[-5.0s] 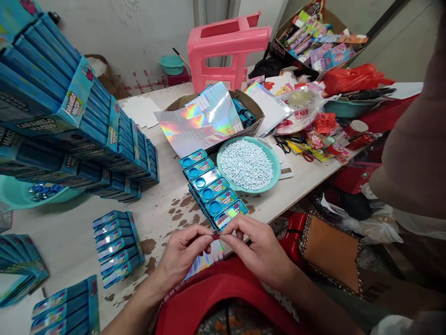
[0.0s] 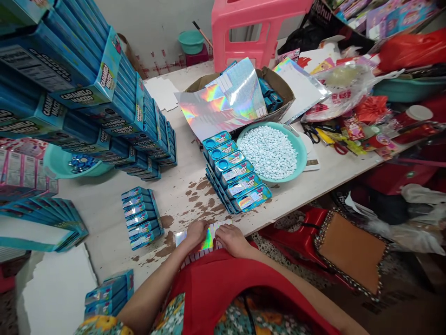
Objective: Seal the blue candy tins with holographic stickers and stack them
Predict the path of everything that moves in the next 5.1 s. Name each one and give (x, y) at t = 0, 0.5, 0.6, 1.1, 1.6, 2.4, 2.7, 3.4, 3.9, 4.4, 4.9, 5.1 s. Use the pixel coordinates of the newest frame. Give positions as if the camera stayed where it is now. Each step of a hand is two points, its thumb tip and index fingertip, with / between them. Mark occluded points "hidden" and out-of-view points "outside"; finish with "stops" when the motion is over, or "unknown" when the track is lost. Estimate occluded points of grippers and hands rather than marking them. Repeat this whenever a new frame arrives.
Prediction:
holographic sticker strip: hidden (225, 205) (225, 175) (234, 151) (224, 159) stops
holographic sticker strip: hidden hidden hidden hidden hidden hidden hidden hidden (217, 233) (217, 156) (220, 153) (224, 151)
left hand: (207, 225)/(207, 229) (217, 210)/(222, 207) (213, 181)/(215, 176) (221, 171)/(210, 141) (215, 163)/(216, 156) (217, 189)/(218, 173) (206, 228)/(204, 230) (200, 231)/(200, 236) (210, 232)/(216, 228) (208, 153)/(207, 152) (207, 163)/(200, 156) (199, 198)/(199, 198)
right hand: (218, 237)/(218, 238) (235, 207)/(233, 211) (241, 170)/(240, 174) (249, 156)/(249, 161) (235, 154)/(235, 158) (237, 152)/(240, 149) (273, 190)/(270, 192) (213, 241)/(207, 235) (220, 238)/(221, 241) (224, 143)/(226, 146) (230, 141)/(232, 134) (273, 152)/(274, 150)

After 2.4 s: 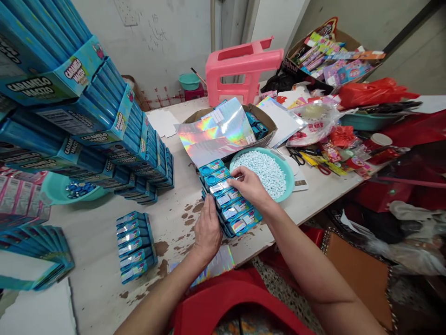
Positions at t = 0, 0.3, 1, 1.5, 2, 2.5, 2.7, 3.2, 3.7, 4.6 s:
small holographic sticker sheet: (208, 266) (204, 269) (198, 272) stops
holographic sticker strip: hidden hidden hidden (213, 260) (212, 179) (214, 176) (218, 175) (218, 175) (218, 175) hidden
holographic sticker strip: hidden hidden hidden hidden hidden hidden hidden hidden (196, 259) (202, 173)
left hand: (211, 213)/(212, 197) (202, 254)/(200, 257) (196, 258)/(196, 264) (205, 257)/(211, 253) (202, 180)/(202, 179) (202, 188)/(196, 182) (195, 222)/(195, 222) (192, 259)/(193, 263) (192, 257)/(194, 260) (197, 178)/(198, 173)
right hand: (228, 179)/(230, 175) (264, 211)/(262, 214) (210, 269)/(203, 262) (213, 263)/(215, 267) (217, 171)/(218, 173) (222, 169)/(223, 163) (259, 178)/(261, 176) (201, 262)/(196, 255) (203, 264)/(199, 263) (208, 171)/(209, 171)

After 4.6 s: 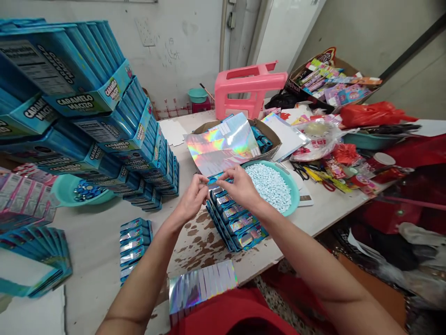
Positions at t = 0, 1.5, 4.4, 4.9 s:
pack of blue candy tins: (236, 218) (145, 258) (125, 254) (125, 254)
small holographic sticker sheet: (203, 286) (203, 286) (212, 278) (218, 287)
left hand: (209, 188)/(209, 184) (136, 248)/(138, 234) (202, 219)/(201, 226) (210, 216)/(216, 213)

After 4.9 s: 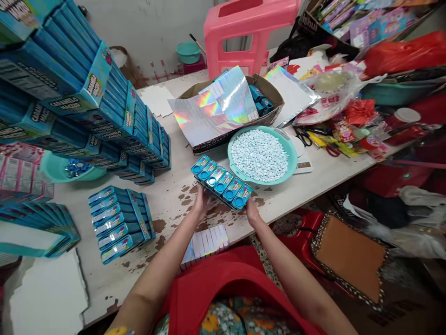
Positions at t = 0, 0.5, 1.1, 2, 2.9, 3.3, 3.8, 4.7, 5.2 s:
small holographic sticker sheet: (203, 245) (203, 245) (208, 244) (198, 243) (202, 235) (202, 235) (202, 235) (203, 241) (201, 240)
holographic sticker strip: hidden hidden hidden hidden (214, 229) (225, 203) (227, 201) (231, 200) (231, 200)
left hand: (197, 187)/(206, 184) (196, 208)/(194, 212) (197, 236)/(199, 235) (197, 229)/(196, 236) (212, 229)/(217, 227) (221, 205)/(220, 201) (220, 203)/(218, 195) (193, 234)/(194, 238) (192, 231)/(193, 235)
right hand: (250, 196)/(242, 193) (232, 219)/(231, 216) (232, 228)/(234, 229) (202, 238)/(198, 226) (218, 229)/(218, 232) (232, 199)/(231, 199) (233, 196)/(234, 193) (205, 237)/(201, 230) (199, 241)/(195, 236)

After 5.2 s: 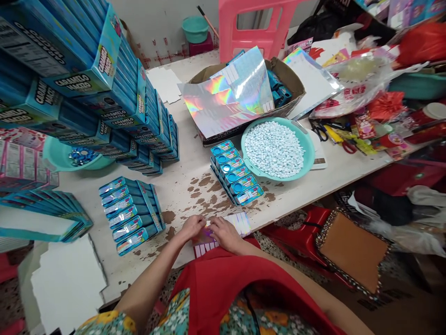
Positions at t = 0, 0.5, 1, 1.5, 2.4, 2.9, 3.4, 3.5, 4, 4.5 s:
small holographic sticker sheet: (216, 234) (226, 232) (226, 232) (226, 232) (217, 232) (222, 231) (222, 231) (222, 231) (222, 231) (218, 232)
holographic sticker strip: hidden (217, 221) (239, 186) stops
holographic sticker strip: hidden hidden hidden hidden hidden (209, 226) (234, 176) stops
left hand: (204, 223)/(204, 228) (216, 220)/(220, 216) (236, 188)/(233, 184) (229, 191)/(224, 188) (198, 226)/(198, 230) (205, 214)/(207, 211) (229, 180)/(228, 176) (229, 178)/(225, 174) (216, 200)/(214, 202) (195, 229)/(194, 231)
right hand: (212, 233)/(208, 229) (223, 224)/(224, 225) (248, 182)/(247, 183) (249, 179)/(253, 178) (211, 234)/(202, 225) (212, 227)/(214, 229) (240, 173)/(242, 173) (241, 170)/(242, 171) (254, 168)/(252, 166) (202, 231)/(197, 223)

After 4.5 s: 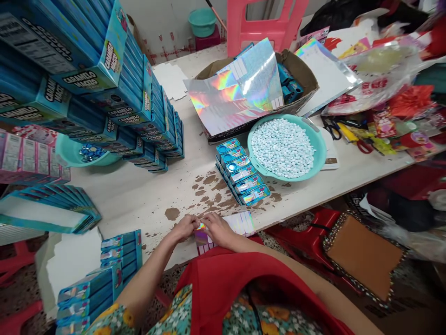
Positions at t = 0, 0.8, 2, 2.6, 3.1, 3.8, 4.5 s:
holographic sticker strip: hidden (206, 225) (237, 163) stops
holographic sticker strip: hidden hidden hidden (196, 227) (196, 226) (217, 207) (228, 155)
left hand: (198, 226)/(198, 229) (203, 208)/(206, 203) (205, 223)/(203, 221) (196, 226)/(197, 219) (195, 226)/(196, 217) (216, 210)/(217, 216) (225, 158)/(220, 152)
right hand: (206, 229)/(201, 221) (212, 223)/(214, 225) (237, 196)/(234, 189) (203, 234)/(194, 226) (201, 233)/(196, 227) (220, 204)/(220, 205) (237, 152)/(239, 149)

